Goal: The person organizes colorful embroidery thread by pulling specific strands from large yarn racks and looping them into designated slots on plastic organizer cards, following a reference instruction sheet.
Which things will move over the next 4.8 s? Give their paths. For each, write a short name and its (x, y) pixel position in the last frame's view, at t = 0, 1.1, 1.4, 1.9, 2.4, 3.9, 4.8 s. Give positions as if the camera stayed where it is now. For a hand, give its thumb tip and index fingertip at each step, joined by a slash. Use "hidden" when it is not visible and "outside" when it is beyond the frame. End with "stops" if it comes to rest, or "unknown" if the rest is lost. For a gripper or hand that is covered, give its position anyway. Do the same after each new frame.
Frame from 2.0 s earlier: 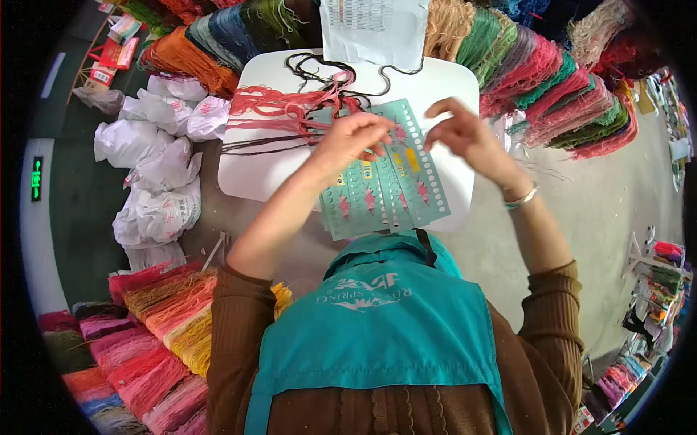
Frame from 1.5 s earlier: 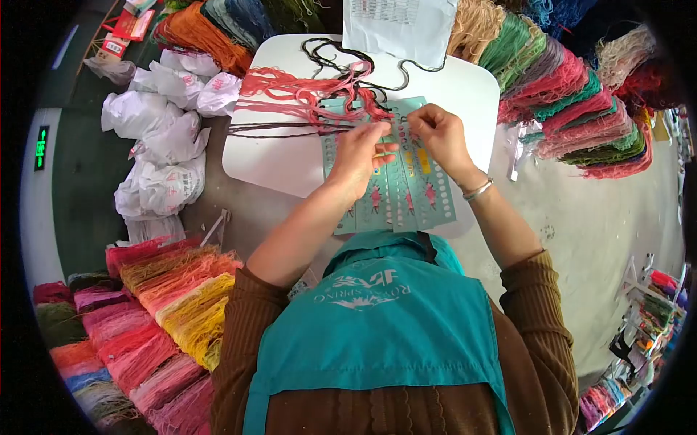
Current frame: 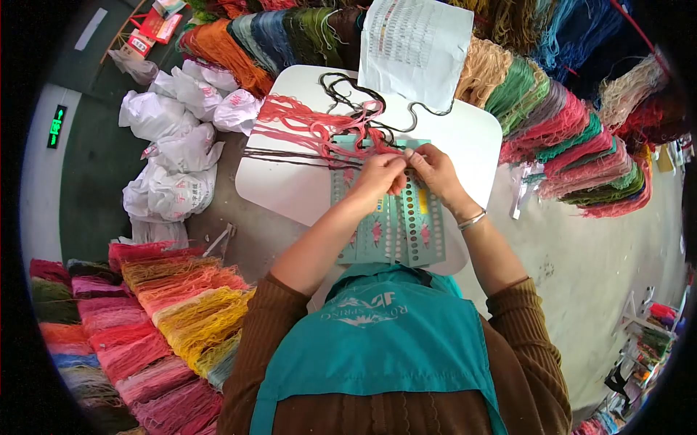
teal plastic thread organizer cards: (390, 209) (379, 205) (373, 206) (356, 212) (394, 201) (388, 192) (414, 212)
left hand: (403, 160)/(407, 173) (310, 236)/(317, 244) (349, 241)/(359, 246) (343, 238)/(356, 235) (365, 237)/(375, 228) (381, 225)/(380, 214) (415, 245)/(420, 244)
right hand: (408, 156)/(413, 158) (411, 174)/(413, 165) (395, 174)/(396, 168) (401, 195)/(407, 183) (399, 220)/(391, 213) (404, 199)/(399, 189) (434, 216)/(423, 206)

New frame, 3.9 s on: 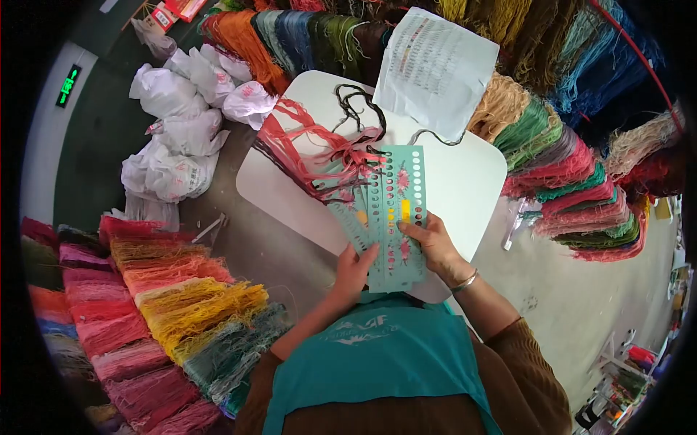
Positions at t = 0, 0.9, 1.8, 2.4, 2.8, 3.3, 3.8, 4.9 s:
teal plastic thread organizer cards: (387, 215) (408, 238) (425, 231) stops
left hand: (375, 247)/(375, 235) (405, 270)/(410, 270) (408, 275)/(408, 292) (396, 300)/(405, 311) (379, 324)/(388, 330) (381, 374)/(377, 373) outside outside
right hand: (401, 226)/(397, 214) (428, 245)/(419, 234) (469, 103)/(467, 104) (471, 107)/(471, 108) (489, 124)/(489, 119) (398, 282)/(393, 283) outside outside

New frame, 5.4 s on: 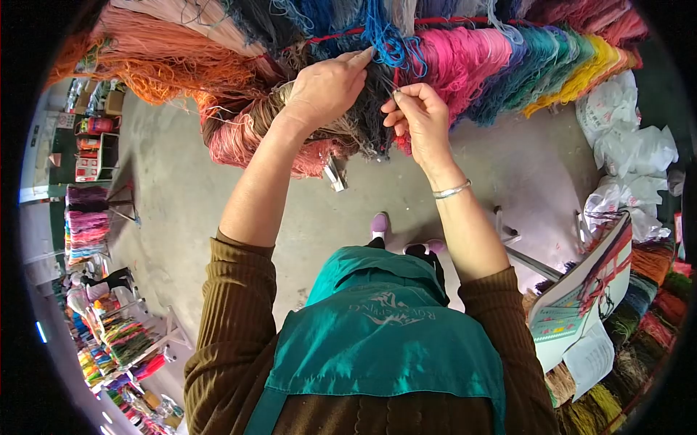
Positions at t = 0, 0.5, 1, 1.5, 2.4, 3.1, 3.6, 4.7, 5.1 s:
dark gray thread strands: (387, 85) (387, 87) (384, 80) (388, 82) (390, 79) (391, 92) (434, 169) (433, 173) (441, 180)
left hand: (361, 74)/(370, 50) (360, 74)/(369, 50) (361, 74)/(369, 49) (361, 73)/(368, 49) (363, 71)/(368, 51) (375, 79)/(371, 49) (373, 78)/(369, 53) (397, 86)/(354, 72) (401, 90)/(378, 73)
right hand: (399, 93)/(399, 95) (400, 94)/(402, 91) (383, 88)/(385, 86) (390, 88)/(396, 89) (396, 87)/(400, 89) (398, 101)/(393, 104) (456, 195)/(456, 195) (456, 191)/(454, 193) (463, 201)/(461, 198)

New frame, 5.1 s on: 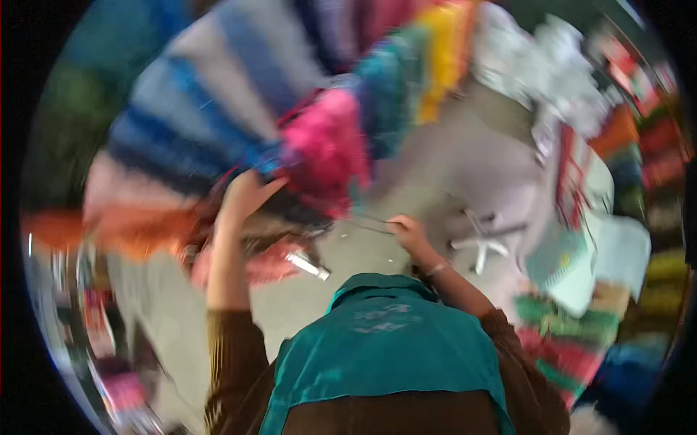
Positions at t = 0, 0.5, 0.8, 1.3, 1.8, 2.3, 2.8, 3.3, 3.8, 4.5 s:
dark gray thread strands: (365, 222) (368, 214) (376, 216) (391, 221) (374, 200) (347, 214) (367, 225) (370, 212) (356, 210) (246, 160)
left hand: (284, 181)/(269, 178) (276, 177)/(266, 163) (283, 187)/(264, 161) (283, 172)/(257, 170) (264, 177)/(262, 165) (249, 169)/(253, 163) (257, 164)/(253, 164) (251, 161)/(252, 158) (214, 168)/(223, 157) (215, 155)/(217, 150)
right hand: (391, 225)/(390, 224) (409, 229)/(407, 232) (409, 232)/(404, 231) (426, 253)/(418, 254) (436, 209)/(429, 211) (410, 230)/(404, 232) (446, 241)/(449, 242) (448, 229)/(443, 232) (441, 223)/(435, 216) (265, 172)/(267, 179)

